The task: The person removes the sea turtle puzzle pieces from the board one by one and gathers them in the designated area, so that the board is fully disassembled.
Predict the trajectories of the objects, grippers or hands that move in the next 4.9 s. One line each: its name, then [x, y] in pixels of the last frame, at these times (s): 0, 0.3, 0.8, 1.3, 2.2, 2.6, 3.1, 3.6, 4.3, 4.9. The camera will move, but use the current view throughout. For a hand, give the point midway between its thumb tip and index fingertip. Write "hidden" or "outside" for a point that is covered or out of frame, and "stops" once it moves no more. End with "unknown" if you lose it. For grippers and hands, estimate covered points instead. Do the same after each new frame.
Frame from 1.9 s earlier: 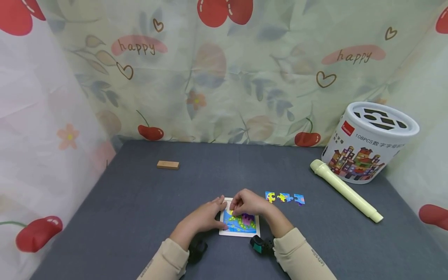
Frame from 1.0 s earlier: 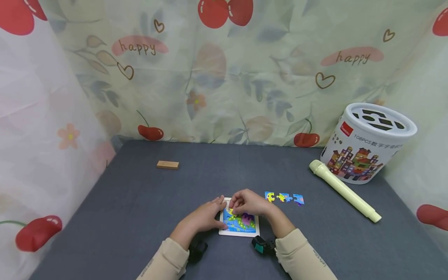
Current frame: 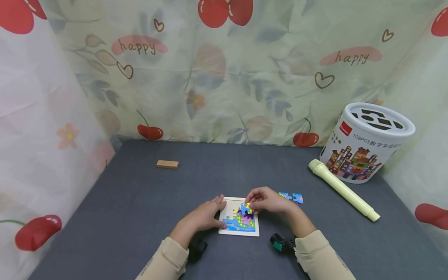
blue and yellow puzzle piece: [246, 209] [254, 208] [264, 205] [270, 206] [271, 208] stops
right hand: [246, 202] [255, 201] [264, 199] [270, 200] [272, 202] [272, 203] [272, 203] [272, 204] [272, 200] [248, 201]

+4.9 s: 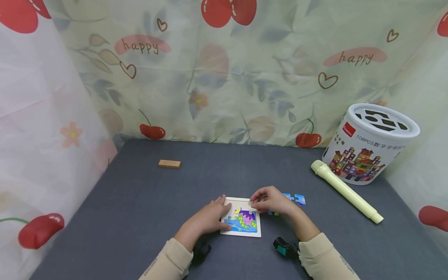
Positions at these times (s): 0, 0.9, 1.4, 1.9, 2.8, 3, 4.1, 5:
green, yellow and purple puzzle piece: [240, 215] [239, 215] [239, 214] [240, 212] [277, 208] [283, 208] [288, 210] [288, 211]
left hand: [232, 213] [238, 226] unknown
right hand: [250, 201] [240, 206] [240, 207] [241, 204] [274, 199] [280, 199] [285, 202] [286, 205]

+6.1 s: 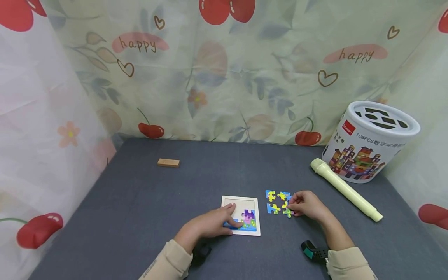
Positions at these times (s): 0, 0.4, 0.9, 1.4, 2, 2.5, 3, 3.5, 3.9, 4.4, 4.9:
right hand: [285, 204] [285, 204] [285, 204] [286, 205] [286, 203] [276, 197] [251, 202] [246, 209] stops

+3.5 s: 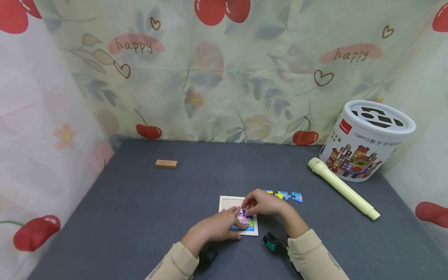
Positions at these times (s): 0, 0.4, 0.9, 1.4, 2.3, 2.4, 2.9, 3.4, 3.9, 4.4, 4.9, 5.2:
purple and blue puzzle piece: [247, 215] [247, 214] [246, 214] [246, 213] [253, 210] [260, 210] [278, 209] [292, 208] [301, 208] stops
right hand: [244, 209] [244, 210] [244, 209] [245, 207] [253, 205] [258, 204] [276, 204] [289, 201] [299, 202] stops

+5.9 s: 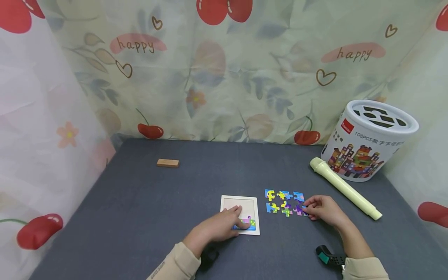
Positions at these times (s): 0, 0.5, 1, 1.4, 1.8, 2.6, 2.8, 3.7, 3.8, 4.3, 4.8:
blue corner puzzle piece: hidden [229, 223] [229, 223] [229, 223] [229, 223] [229, 223] [229, 224] [228, 222] [227, 221] [234, 219] [249, 217]
left hand: [244, 227] [241, 224] [233, 212] [231, 213] unknown
right hand: [300, 205] [299, 199] [281, 194] [265, 194] [242, 200] [229, 215] [230, 215] [229, 215] [229, 214] [235, 210] [249, 208]

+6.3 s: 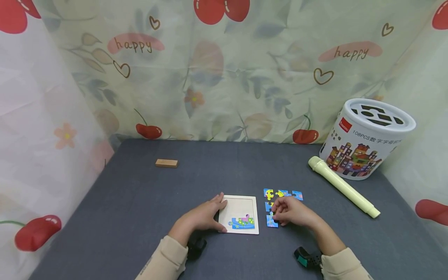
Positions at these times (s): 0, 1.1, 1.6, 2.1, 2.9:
right hand: [271, 212] [271, 214] [258, 210] [240, 212] [237, 218]

